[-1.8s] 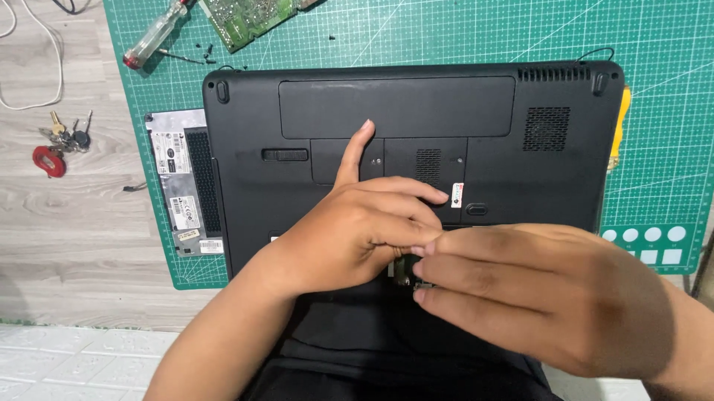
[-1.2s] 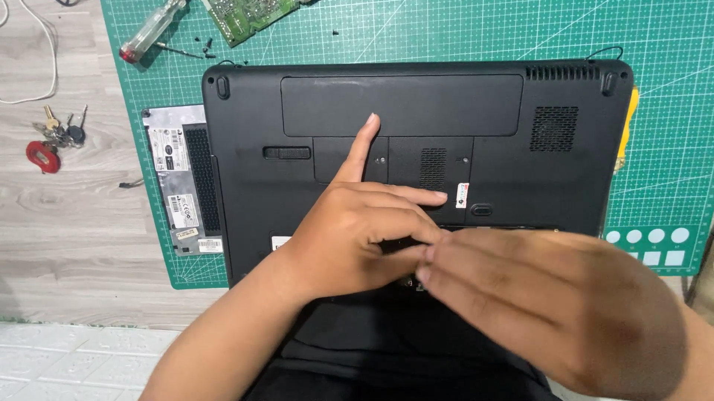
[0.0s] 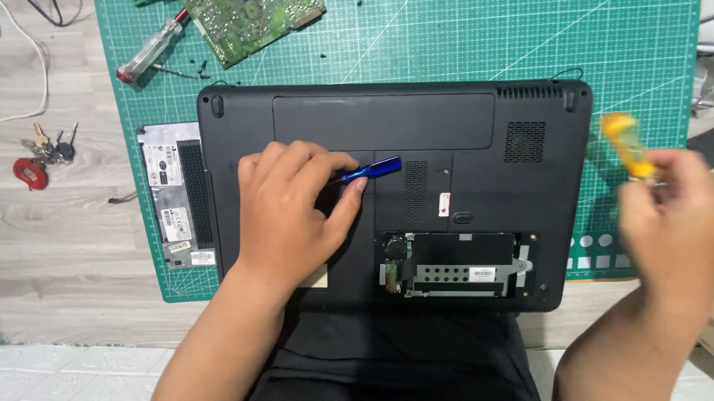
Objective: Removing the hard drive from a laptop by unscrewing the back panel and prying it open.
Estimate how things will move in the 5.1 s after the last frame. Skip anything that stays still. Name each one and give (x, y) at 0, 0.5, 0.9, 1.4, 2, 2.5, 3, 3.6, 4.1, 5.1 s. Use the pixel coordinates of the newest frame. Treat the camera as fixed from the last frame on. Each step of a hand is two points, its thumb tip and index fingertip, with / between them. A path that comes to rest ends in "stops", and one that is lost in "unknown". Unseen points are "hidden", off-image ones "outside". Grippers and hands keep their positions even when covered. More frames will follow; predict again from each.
small blue screwdriver: (359, 174) (343, 169) (329, 162) (323, 165) (320, 164) (356, 225) stops
yellow-handled screwdriver: (639, 167) (610, 291) (419, 217) (400, 220) (419, 269) (424, 294) (406, 267) (403, 284) (437, 338) hidden
left hand: (355, 178)/(353, 164) (358, 178)/(356, 164) (361, 177)/(360, 163) (360, 179)/(360, 162) (361, 178)/(361, 161) (397, 236)/(417, 233) (406, 256)/(435, 267) (411, 286)/(457, 272) (428, 275)/(432, 292) (440, 295)/(462, 279)
right hand: (639, 190)/(649, 159) (659, 315)/(630, 301) (491, 270)/(530, 236) (472, 262)/(495, 239) (434, 290)/(442, 283) (436, 310)/(435, 300) (455, 336)/(476, 245) (456, 343)/(454, 316) (475, 353)/(472, 351) (448, 311)/(466, 285)

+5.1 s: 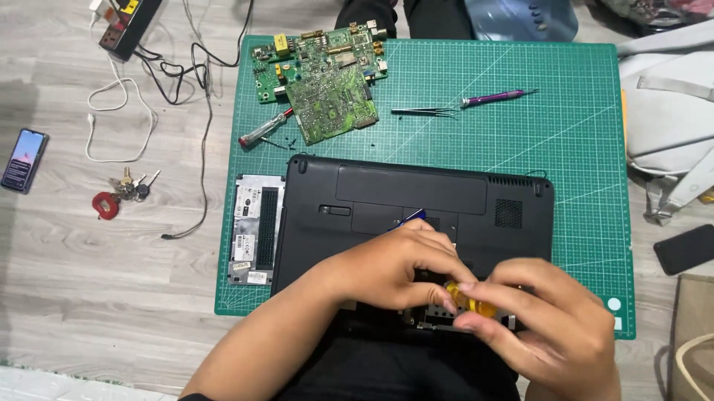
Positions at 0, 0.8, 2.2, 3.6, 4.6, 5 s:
left hand: (452, 310)/(467, 294) (446, 313)/(458, 290) (436, 308)/(462, 287) (408, 281)/(421, 275) (413, 265)/(427, 270) (446, 295)/(452, 295)
right hand: (458, 316)/(471, 290) (477, 317)/(463, 291) (448, 331)/(449, 319) (470, 298)/(483, 308) (487, 311)/(470, 287) (477, 327)/(474, 331)

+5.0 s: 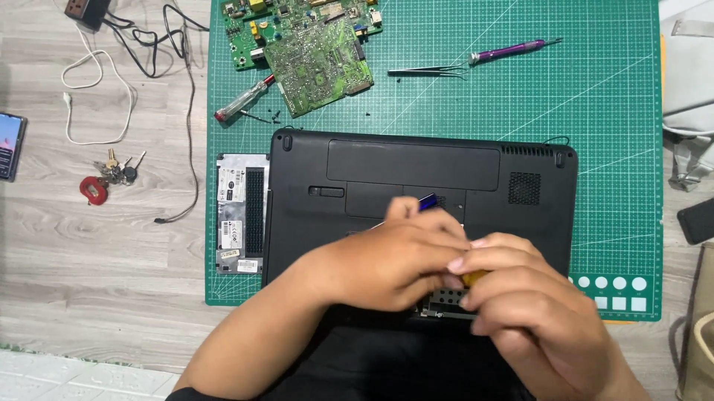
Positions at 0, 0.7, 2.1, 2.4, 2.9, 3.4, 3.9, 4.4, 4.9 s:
yellow-handled screwdriver: (471, 277) (466, 280) (522, 293) (572, 293) (581, 299) (590, 300) (586, 296) (582, 296) (554, 293)
left hand: (450, 283)/(457, 284) (440, 281)/(472, 276) (420, 269)/(421, 263) (427, 252)/(422, 246) (440, 254)/(451, 223) (425, 252)/(426, 243) (428, 255)/(429, 252) (435, 256)/(432, 247) (438, 249)/(436, 241)
right hand: (485, 322)/(482, 329) (488, 319)/(459, 302) (525, 318)/(592, 303) (581, 317)/(664, 306) (588, 319)/(671, 309) (601, 319)/(685, 313) (593, 314)/(678, 306) (591, 316)/(671, 307) (556, 312)/(642, 296)

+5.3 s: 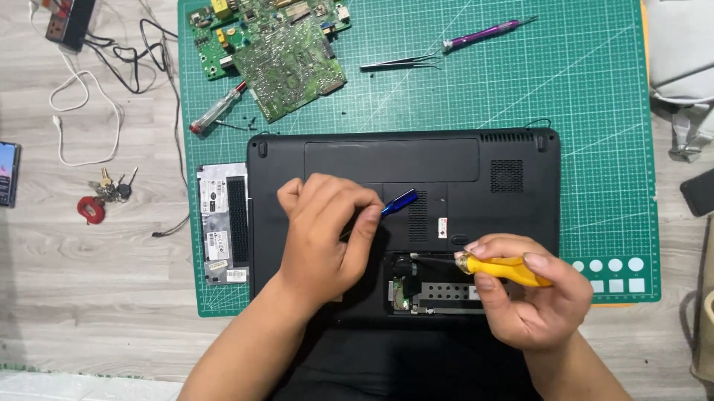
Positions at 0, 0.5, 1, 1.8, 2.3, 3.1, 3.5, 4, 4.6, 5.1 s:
yellow-handled screwdriver: (477, 265) (476, 272) (436, 287) (420, 312) (426, 303) (435, 289) (440, 282) (462, 280) (547, 288) (560, 292)
left hand: (379, 206)/(379, 208) (383, 212)/(384, 214) (417, 292)/(430, 282) (416, 290)/(427, 293) (421, 292)/(424, 288) (415, 284)/(424, 277) (402, 276)/(416, 256) (405, 270)/(407, 262) (404, 262)/(407, 258) (421, 254)/(418, 239)
right hand: (478, 277)/(532, 261) (477, 283)/(525, 272) (427, 310)/(452, 324) (435, 344)/(408, 324) (434, 348)/(410, 323) (415, 333)/(405, 323) (448, 308)/(447, 275) (484, 298)/(488, 277) (608, 311)/(638, 282) (636, 320)/(657, 283)

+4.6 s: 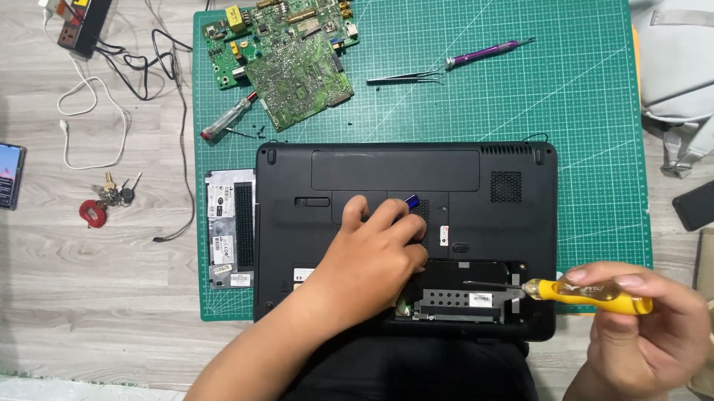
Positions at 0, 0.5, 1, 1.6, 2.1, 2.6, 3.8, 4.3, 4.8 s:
yellow-handled screwdriver: (548, 290) (560, 293) (592, 290) (608, 283) (605, 282) (598, 279) (489, 332) (473, 341) (466, 364)
left hand: (409, 263)/(411, 260) (425, 255)/(423, 241) (388, 236)/(375, 226) (349, 225)/(347, 222) (347, 228)/(345, 229) (341, 230)/(342, 224) (393, 301)/(404, 296) stops
right hand: (607, 311)/(634, 283) (634, 319)/(652, 283) (689, 310)/(687, 270) (684, 287)/(670, 253) (687, 287)/(679, 247) (686, 290)/(673, 246) (518, 346)/(556, 335) (502, 372)/(510, 359) outside/(456, 359)

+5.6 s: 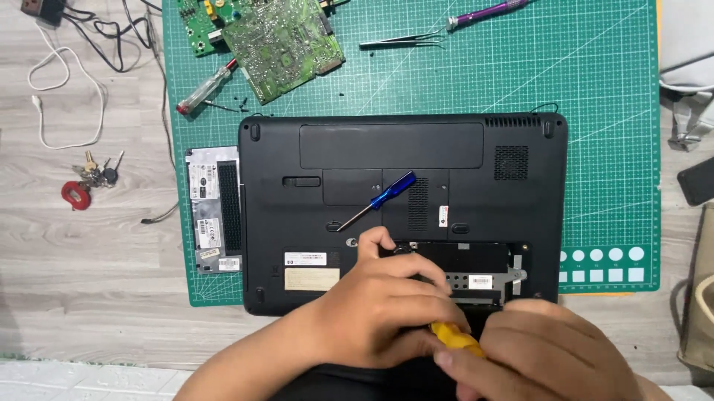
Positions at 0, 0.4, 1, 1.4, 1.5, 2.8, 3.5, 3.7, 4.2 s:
yellow-handled screwdriver: (450, 335) (443, 337) (446, 351) (434, 351) (446, 355) (446, 350) (443, 328) (439, 336) (440, 342)
left hand: (440, 342)/(453, 328) (440, 333)/(451, 324) (429, 339)/(448, 333) (421, 345)/(434, 350) (441, 359)/(445, 355) (424, 346)/(455, 348) (430, 340)/(449, 329) (418, 339)/(441, 332) (418, 338)/(442, 340)
right hand: (451, 382)/(449, 358) (452, 394)/(439, 357) (452, 395)/(457, 355) outside/(433, 382) (459, 394)/(455, 378) outside/(440, 386) (469, 387)/(449, 352) (441, 397)/(428, 378) (443, 390)/(436, 374)

